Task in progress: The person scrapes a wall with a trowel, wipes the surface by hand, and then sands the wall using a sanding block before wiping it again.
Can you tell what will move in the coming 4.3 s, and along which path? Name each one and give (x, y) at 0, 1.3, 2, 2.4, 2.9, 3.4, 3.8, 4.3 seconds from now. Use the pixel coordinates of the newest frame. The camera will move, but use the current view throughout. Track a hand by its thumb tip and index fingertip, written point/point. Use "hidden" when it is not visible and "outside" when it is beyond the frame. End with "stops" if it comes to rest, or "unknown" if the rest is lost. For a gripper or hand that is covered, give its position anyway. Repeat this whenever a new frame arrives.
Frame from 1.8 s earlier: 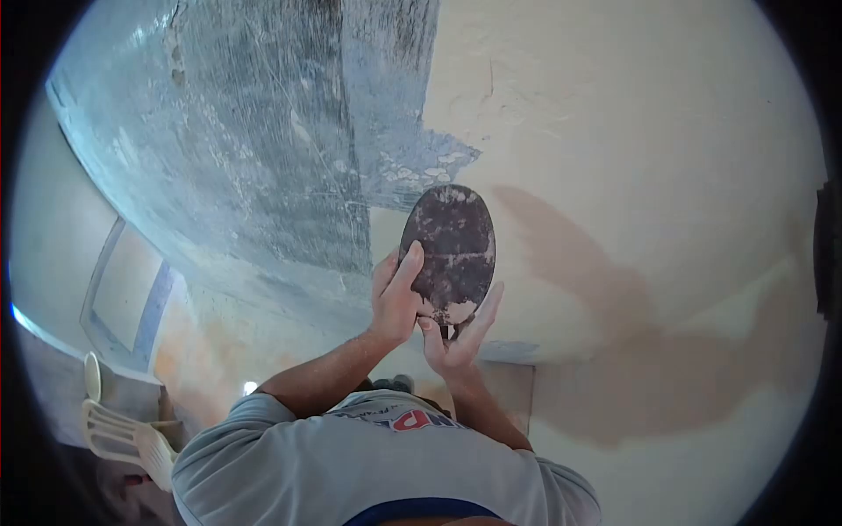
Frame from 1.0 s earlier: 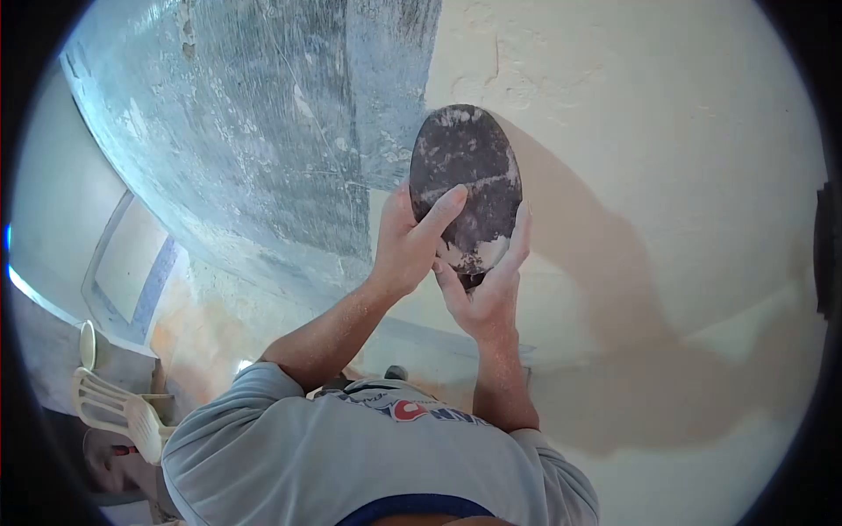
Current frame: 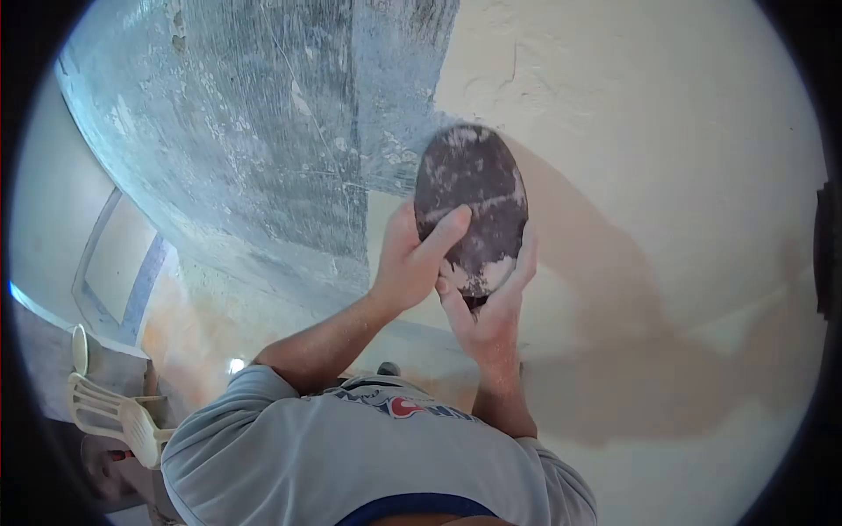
dark oval metal trowel: (471, 208) (481, 209) (475, 195) (472, 186) (477, 198) (469, 183) (474, 201) (465, 189)
left hand: (462, 213)/(470, 207) (470, 213)/(479, 200) (460, 200)/(472, 189) (461, 200)/(471, 185) (464, 205)/(478, 190) (455, 193)/(467, 185) (460, 206)/(473, 196) (453, 200)/(464, 187)
right hand: (446, 280)/(538, 226) (455, 280)/(542, 225) (453, 277)/(536, 218) (462, 271)/(540, 207) (452, 273)/(542, 211) (450, 264)/(538, 198) (448, 277)/(534, 219) (440, 275)/(529, 214)

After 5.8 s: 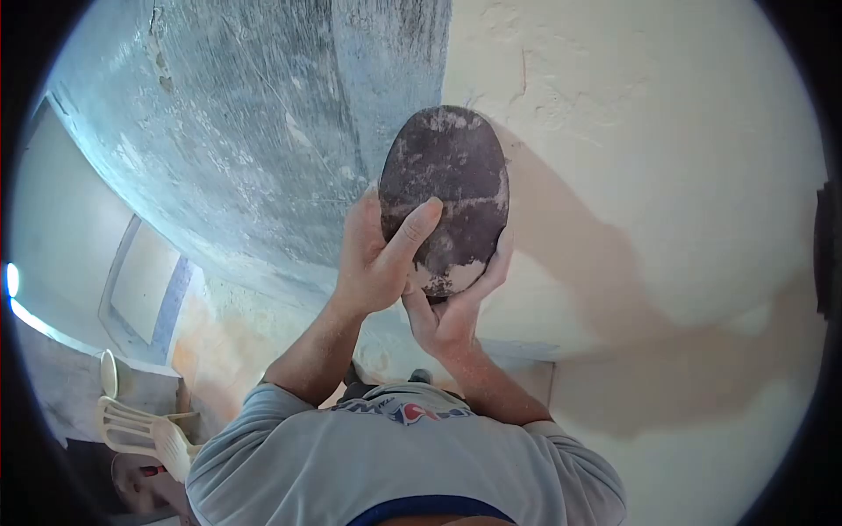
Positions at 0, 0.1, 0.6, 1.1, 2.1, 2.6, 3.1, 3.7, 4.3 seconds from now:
dark oval metal trowel: (445, 200) (449, 185) (442, 196) (457, 186) (449, 183) (445, 188) (452, 189) (462, 218) (461, 207)
left hand: (434, 203)/(442, 179) (437, 194)/(447, 175) (437, 197)/(446, 175) (441, 198)/(455, 185) (439, 196)/(448, 179) (431, 191)/(440, 172) (441, 193)/(450, 176) (449, 233)/(461, 222) (445, 219)/(452, 199)
right hand: (402, 277)/(503, 229) (402, 269)/(510, 219) (396, 273)/(504, 229) (417, 278)/(518, 224) (417, 274)/(515, 217) (403, 274)/(506, 220) (412, 268)/(520, 216) (439, 292)/(524, 242) (430, 291)/(523, 234)

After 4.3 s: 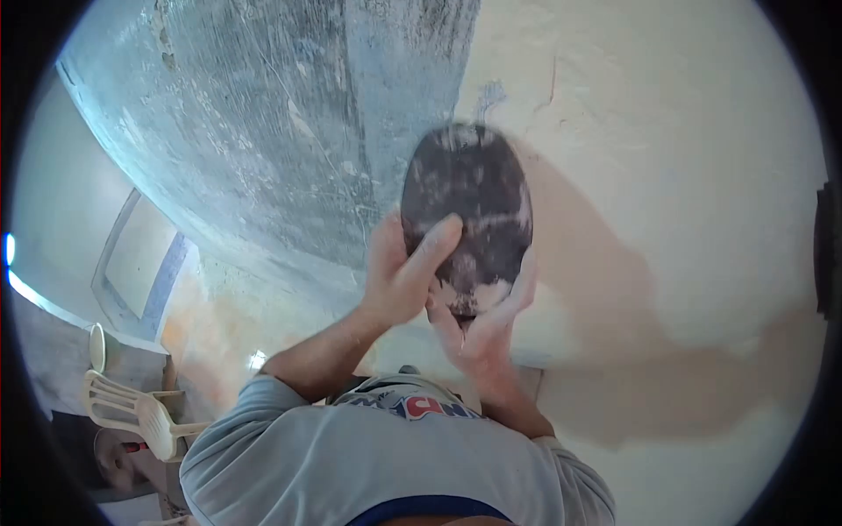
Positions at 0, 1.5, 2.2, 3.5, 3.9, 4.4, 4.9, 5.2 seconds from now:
dark oval metal trowel: (467, 217) (475, 204) (470, 220) (462, 227) (467, 233) (460, 226) (446, 228) (447, 215)
left hand: (448, 228)/(457, 206) (458, 210)/(474, 196) (455, 231)/(467, 207) (447, 236)/(464, 216) (454, 244)/(469, 226) (444, 232)/(460, 211) (431, 227)/(443, 212) (429, 222)/(441, 204)
right hand: (425, 301)/(529, 253) (441, 292)/(548, 228) (434, 305)/(532, 253) (433, 315)/(528, 258) (439, 320)/(533, 256) (432, 311)/(530, 250) (421, 304)/(517, 255) (412, 296)/(510, 247)

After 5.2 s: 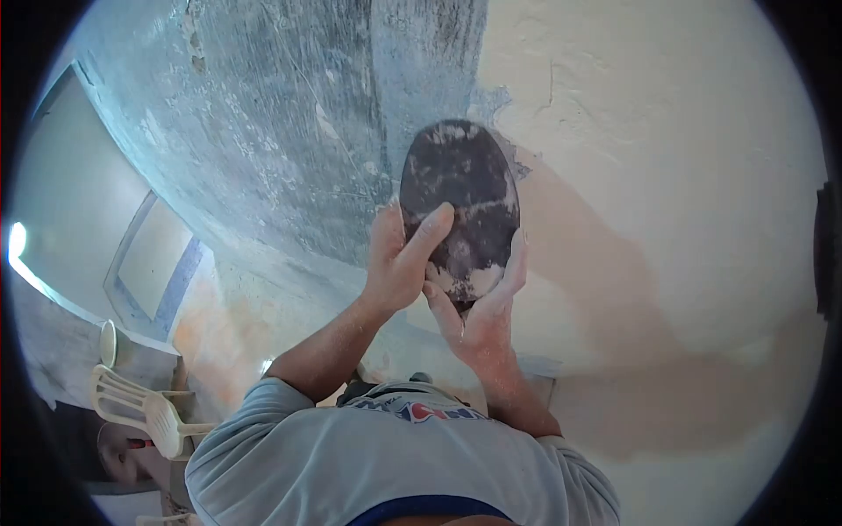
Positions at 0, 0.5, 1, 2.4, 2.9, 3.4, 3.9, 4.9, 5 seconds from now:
dark oval metal trowel: (460, 209) (461, 191) (461, 218) (600, 300) (555, 293) (547, 248) (558, 246) (556, 240) (545, 252)
left hand: (444, 215)/(455, 199) (448, 194)/(461, 188) (450, 220)/(460, 203) (442, 108)/(416, 48) (428, 366)/(441, 331) (298, 167)/(306, 141) (325, 150)/(300, 99) (333, 152)/(332, 107) (332, 153)/(326, 105)
right hand: (428, 286)/(518, 237) (432, 274)/(527, 218) (432, 290)/(527, 237) (564, 356)/(615, 319) (528, 354)/(601, 308) (473, 340)/(625, 285) (474, 327)/(623, 289) (465, 333)/(645, 300) (459, 331)/(626, 289)

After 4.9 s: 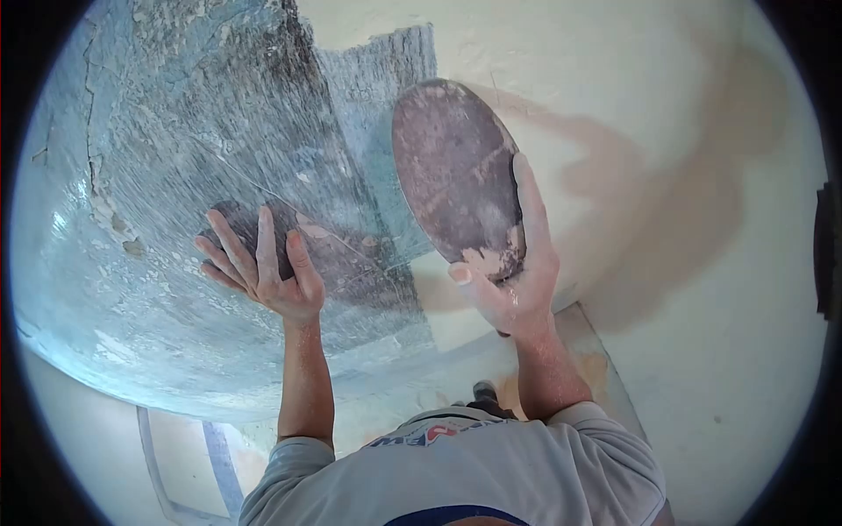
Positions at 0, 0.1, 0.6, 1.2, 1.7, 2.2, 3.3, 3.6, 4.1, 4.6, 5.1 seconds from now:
dark oval metal trowel: (459, 176) (460, 188) (463, 177) (468, 175) (473, 186) (477, 175) (472, 180) (475, 165) stops
right hand: (456, 267)/(533, 164) (452, 270)/(521, 170) (461, 268)/(522, 169) (463, 260)/(531, 162) (463, 262)/(542, 168) (465, 252)/(536, 158) (464, 264)/(533, 166) (470, 249)/(538, 152) (459, 250)/(535, 146) (469, 255)/(528, 149) (471, 249)/(536, 143)

